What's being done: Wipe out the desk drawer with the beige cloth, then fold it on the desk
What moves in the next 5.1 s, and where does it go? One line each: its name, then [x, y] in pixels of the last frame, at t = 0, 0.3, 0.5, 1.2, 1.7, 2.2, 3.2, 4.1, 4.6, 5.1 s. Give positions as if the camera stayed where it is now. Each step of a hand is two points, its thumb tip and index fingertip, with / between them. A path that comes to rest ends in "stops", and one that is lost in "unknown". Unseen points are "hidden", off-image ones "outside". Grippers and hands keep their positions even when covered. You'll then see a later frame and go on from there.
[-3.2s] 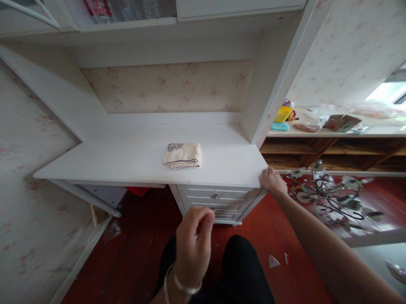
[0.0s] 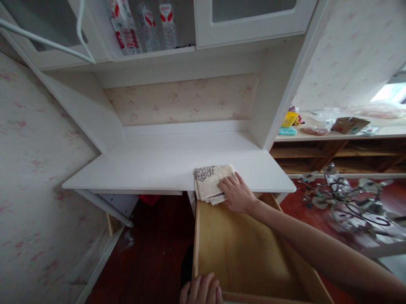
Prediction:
beige patterned cloth: [214, 182] [215, 181] [216, 184] [217, 213] [248, 212] [264, 265] hidden [250, 222] [267, 273] [219, 251]
right hand: [225, 197]/[219, 186] [220, 193]/[206, 181] [221, 195]/[207, 187] [219, 222]/[207, 213] [263, 224]/[242, 211] [282, 272]/[271, 274] unknown

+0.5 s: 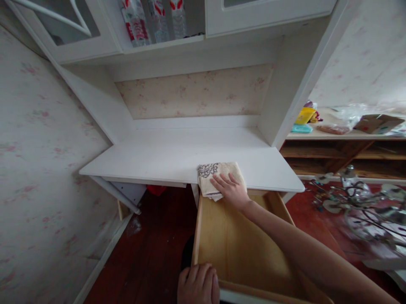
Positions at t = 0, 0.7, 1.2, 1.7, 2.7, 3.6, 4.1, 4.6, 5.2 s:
beige patterned cloth: [220, 179] [220, 207] [251, 209] [264, 260] hidden [254, 218] [267, 268] [220, 242] [220, 204]
left hand: [211, 273]/[216, 270] [210, 272]/[216, 269] [212, 272]/[217, 271] [212, 275]/[218, 273] [211, 273]/[214, 281] stops
right hand: [224, 189]/[211, 181] [221, 215]/[210, 206] [266, 220]/[246, 206] [282, 269]/[271, 269] unknown

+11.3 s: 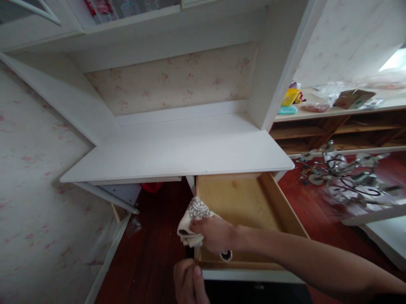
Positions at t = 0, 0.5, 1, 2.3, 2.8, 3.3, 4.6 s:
beige patterned cloth: hidden [263, 256] [295, 237] [284, 211] [276, 261] [204, 245] [267, 198]
wooden drawer with white front: [242, 222] [245, 223] [242, 222] [246, 222] [247, 222] [248, 221] [231, 180]
left hand: [192, 269]/[202, 272] [220, 252]/[221, 268] [228, 251]/[226, 267] [223, 270]/[225, 276] [239, 296]/[242, 288] [241, 286]/[240, 272] [206, 173]/[208, 172]

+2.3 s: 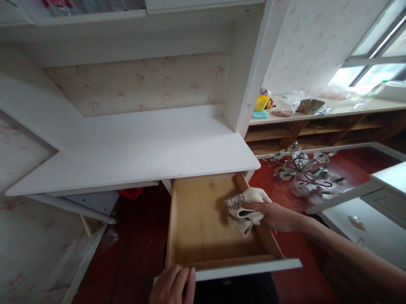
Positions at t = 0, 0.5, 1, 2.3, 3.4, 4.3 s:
beige patterned cloth: [247, 209] [238, 256] [165, 250] [236, 197] [230, 187] [181, 188]
wooden drawer with white front: [216, 222] [218, 221] [221, 220] [207, 182] stops
left hand: [188, 272]/[190, 278] [202, 296]/[207, 287] [210, 285]/[210, 271] [179, 176]/[181, 175] [156, 166]/[156, 160] [156, 166]/[157, 161]
right hand: [264, 219]/[241, 209] [258, 285]/[225, 253] [190, 256]/[171, 236] [235, 194]/[235, 191] [226, 182]/[229, 180] [179, 182]/[180, 179]

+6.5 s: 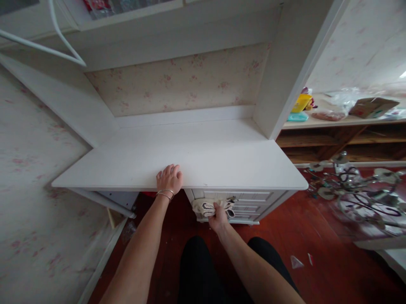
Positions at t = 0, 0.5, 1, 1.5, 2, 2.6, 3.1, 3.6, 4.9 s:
beige patterned cloth: [212, 208] [258, 206] [246, 202] [196, 204] [239, 209] [272, 200] [205, 203] [221, 206] [219, 150]
right hand: [212, 201]/[213, 200] [256, 199]/[258, 195] [245, 197]/[246, 189] [197, 201]/[196, 197] [236, 206]/[237, 201] [268, 196]/[267, 187] [205, 198]/[205, 193] [222, 204]/[223, 200] [224, 146]/[220, 139]

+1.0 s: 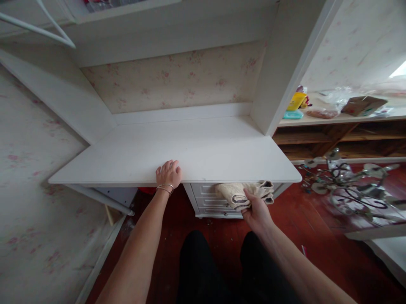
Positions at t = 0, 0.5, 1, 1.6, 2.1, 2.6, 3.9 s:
beige patterned cloth: [244, 194] [195, 198] [236, 203] [268, 193] [204, 196] [219, 200] [218, 143]
right hand: [243, 190]/[244, 182] [196, 195]/[195, 191] [234, 200]/[235, 195] [264, 189]/[263, 180] [204, 192]/[204, 187] [220, 199]/[221, 194] [222, 140]/[219, 133]

